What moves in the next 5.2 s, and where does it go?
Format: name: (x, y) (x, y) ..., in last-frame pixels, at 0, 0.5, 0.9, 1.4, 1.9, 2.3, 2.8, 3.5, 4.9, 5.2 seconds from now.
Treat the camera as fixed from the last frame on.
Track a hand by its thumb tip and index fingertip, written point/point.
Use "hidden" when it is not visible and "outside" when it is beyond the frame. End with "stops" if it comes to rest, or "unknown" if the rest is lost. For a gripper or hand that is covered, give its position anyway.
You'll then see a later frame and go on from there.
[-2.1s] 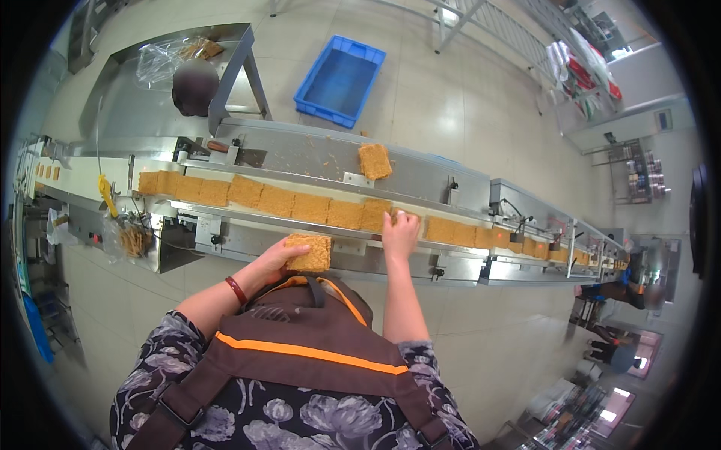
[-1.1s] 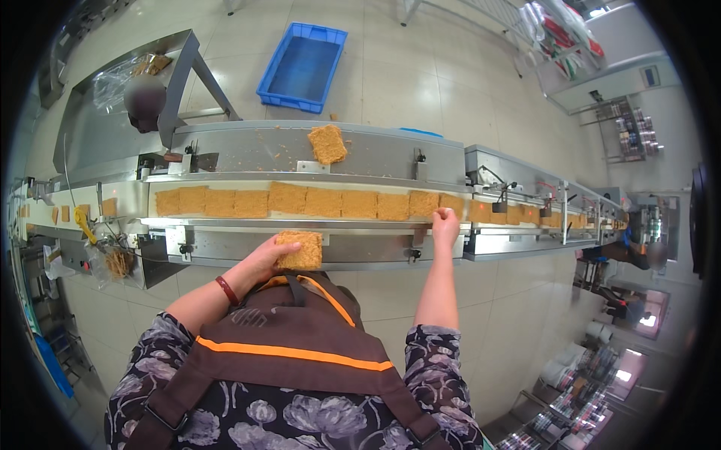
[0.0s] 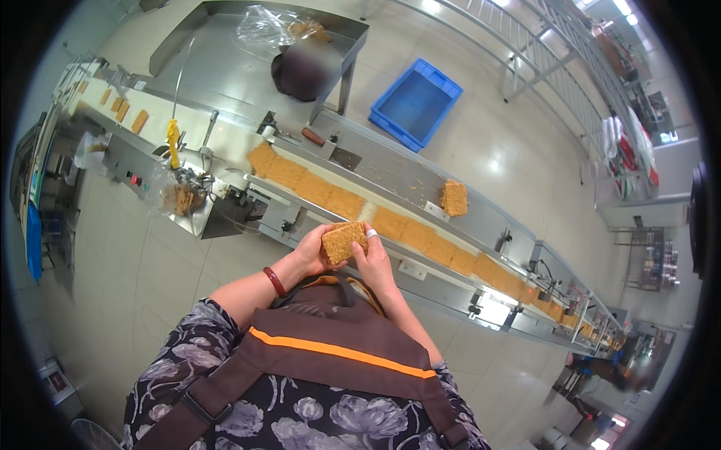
stack of golden square crackers: (344, 242) (311, 228) (293, 231) (301, 230) (304, 233) (319, 238) (330, 241) (315, 238) (333, 224) (327, 222)
golden square cracker: hidden hidden hidden hidden (373, 208) (386, 219) (414, 234) hidden hidden hidden
golden square cracker: hidden hidden hidden hidden hidden hidden hidden hidden (336, 228) (391, 225)
left hand: (330, 226)/(346, 229) (295, 210)/(312, 212) (279, 216)/(290, 217) (287, 212)/(301, 216) (293, 216)/(303, 218) (306, 219)/(316, 221) (318, 223)/(328, 226) (302, 220)/(314, 222) (324, 212)/(328, 208) (321, 214)/(323, 212)
right hand: (356, 244)/(368, 225) (333, 221)/(341, 209) (314, 204)/(320, 189) (351, 210)/(356, 204) (359, 204)/(372, 198) (396, 215)/(405, 216) (402, 243)/(413, 236) (408, 216)/(416, 219) (349, 231)/(356, 225) (400, 232)/(402, 232)

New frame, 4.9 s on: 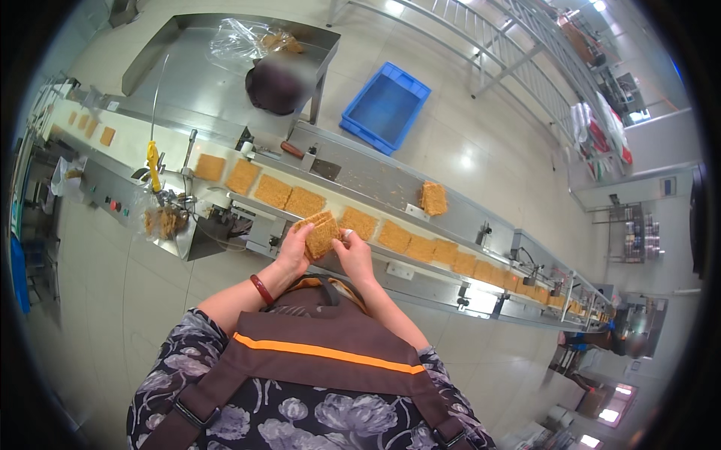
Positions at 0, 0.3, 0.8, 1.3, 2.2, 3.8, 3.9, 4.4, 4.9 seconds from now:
stack of golden square crackers: (319, 234) (313, 233) (320, 240) (307, 244) (336, 246) (270, 250) (261, 254) (256, 234) (281, 244)
golden square cracker: (322, 238) (374, 230) hidden hidden hidden hidden hidden hidden hidden
broken golden cracker piece: hidden hidden hidden hidden hidden (265, 192) (271, 198) (114, 239) hidden
left hand: (309, 224)/(312, 219) (306, 226)/(307, 224) (312, 232)/(314, 230) (298, 236)/(303, 235) (324, 231)/(336, 234) (249, 241)/(269, 240) (240, 245)/(260, 243) (239, 239)/(252, 237) (261, 231)/(280, 233)
right hand: (335, 240)/(340, 233) (383, 236)/(385, 235) (405, 249)/(410, 246) (355, 213)/(367, 210) (384, 255)/(391, 250) (276, 196)/(278, 191) (274, 194)/(275, 189) (141, 247)/(137, 242) (372, 222)/(378, 211)

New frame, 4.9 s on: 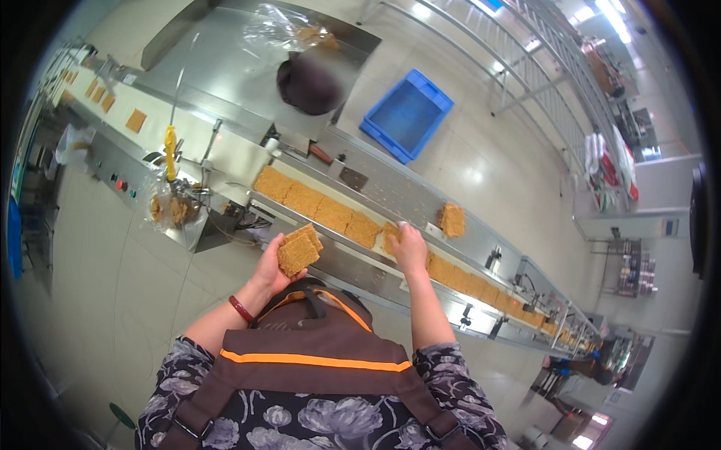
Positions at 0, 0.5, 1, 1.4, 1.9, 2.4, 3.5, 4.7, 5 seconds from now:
stack of golden square crackers: (300, 250) (351, 266) (367, 270) (358, 263) (344, 256) (343, 243) (306, 233) (355, 249) (347, 242)
golden square cracker: (392, 237) (429, 259) (442, 267) hidden hidden hidden hidden hidden hidden
golden square cracker: hidden hidden hidden hidden (344, 262) (378, 251) (369, 238) hidden hidden
left hand: (280, 235)/(298, 238) (340, 247)/(353, 253) (356, 250)/(368, 257) (346, 244)/(365, 249) (326, 238)/(347, 239) (329, 233)/(344, 237) (287, 227)/(300, 228) (338, 235)/(355, 239) (336, 232)/(349, 236)
right hand: (391, 237)/(398, 226) (438, 261)/(443, 258) (435, 276)/(440, 276) (372, 272)/(379, 257) (362, 266)/(362, 256) (390, 256)/(389, 252) (381, 246)/(381, 243) (373, 259)/(375, 253) (383, 259)/(385, 256)

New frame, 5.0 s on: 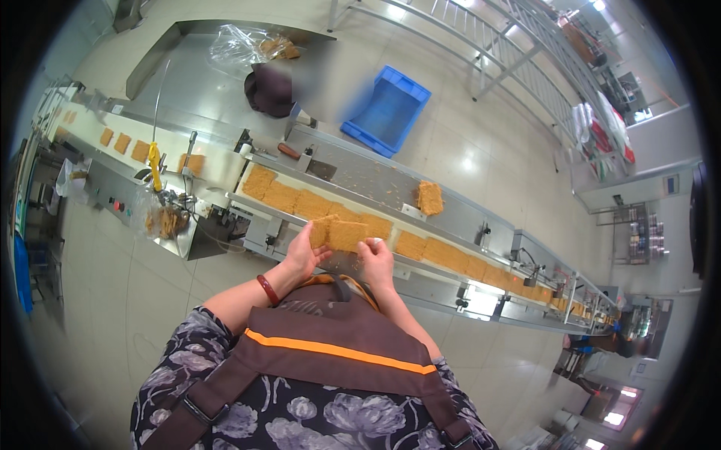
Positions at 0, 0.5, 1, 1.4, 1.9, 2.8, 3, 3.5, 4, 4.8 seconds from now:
stack of golden square crackers: (322, 231) (321, 242) (298, 242) (307, 243) (340, 248) (322, 240) (332, 238) (336, 240) (359, 237) (428, 283)
left hand: (309, 222)/(325, 226) (302, 226)/(321, 232) (280, 229)/(293, 232) (290, 230)/(304, 233) (324, 231)/(340, 238) (292, 230)/(302, 230) (252, 197)/(256, 194) (261, 190)/(248, 173) (336, 231)/(335, 231) (428, 209)/(428, 185)
right hand: (361, 244)/(363, 242) (338, 243)/(338, 243) (352, 212)/(364, 209) (375, 216)/(383, 216) (383, 251)/(382, 249) (339, 248)/(339, 249) (346, 245)/(346, 247) (350, 247)/(349, 249) (370, 248)/(368, 253) (434, 294)/(432, 295)

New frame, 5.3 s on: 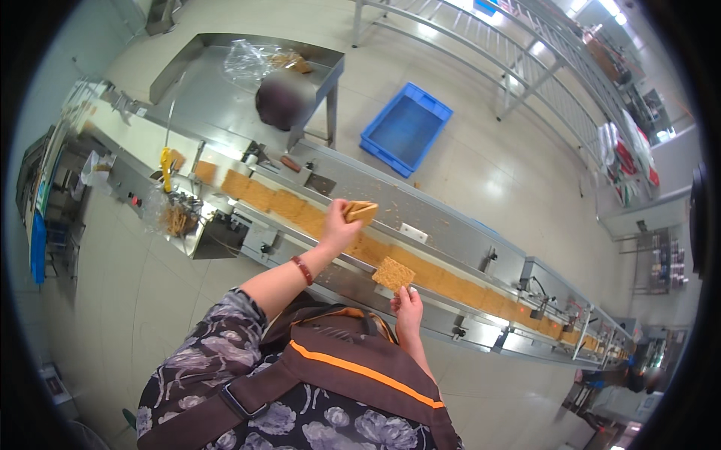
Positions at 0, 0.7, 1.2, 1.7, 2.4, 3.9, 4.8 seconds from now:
stack of golden square crackers: (393, 274) (337, 241) (295, 209) (296, 212) hidden hidden hidden
small pile of golden square crackers: (360, 211) (280, 246) (250, 248) (251, 246) (321, 258) (310, 261) (260, 253)
left hand: (359, 219)/(350, 206) (282, 248)/(280, 239) (243, 240)/(255, 238) (239, 233)/(261, 234) (308, 239)/(327, 245) (305, 245)/(321, 250) (257, 245)/(270, 244)
right hand: (404, 289)/(400, 292) (348, 252)/(347, 256) (304, 215)/(304, 220) (290, 218)/(294, 216) (443, 285)/(458, 284) (330, 262)/(336, 254) (306, 204)/(318, 203)

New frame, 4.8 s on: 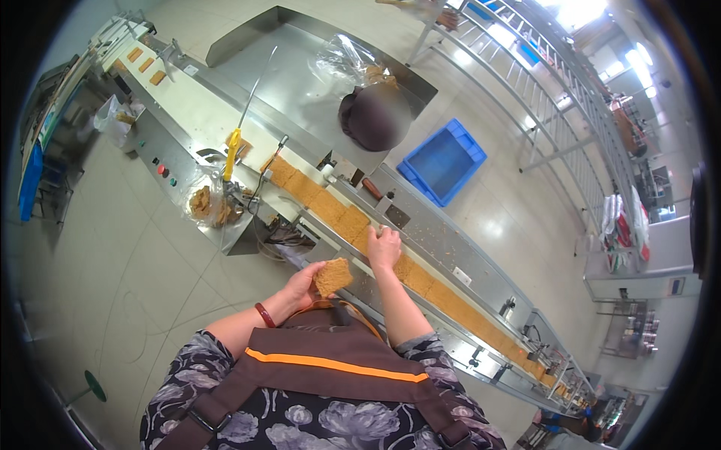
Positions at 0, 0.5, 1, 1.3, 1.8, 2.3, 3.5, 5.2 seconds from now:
small pile of golden square crackers: (333, 277) (343, 277) (377, 291) (387, 293) (390, 294) (364, 280) (310, 271) (410, 303)
golden square cracker: (371, 241) (400, 251) hidden hidden hidden hidden hidden hidden
left hand: (323, 264)/(334, 264) (334, 263)/(342, 266) (372, 275)/(376, 279) (381, 274)/(391, 282) (383, 276)/(396, 284) (355, 264)/(366, 269) (297, 256)/(311, 261) (402, 286)/(409, 292)
right hand: (372, 230)/(381, 230) (405, 256)/(409, 257) (412, 284)/(416, 281) (410, 296)/(410, 291) (410, 299)/(408, 294) (388, 282)/(386, 276) (328, 219)/(334, 210) (454, 314)/(463, 311)

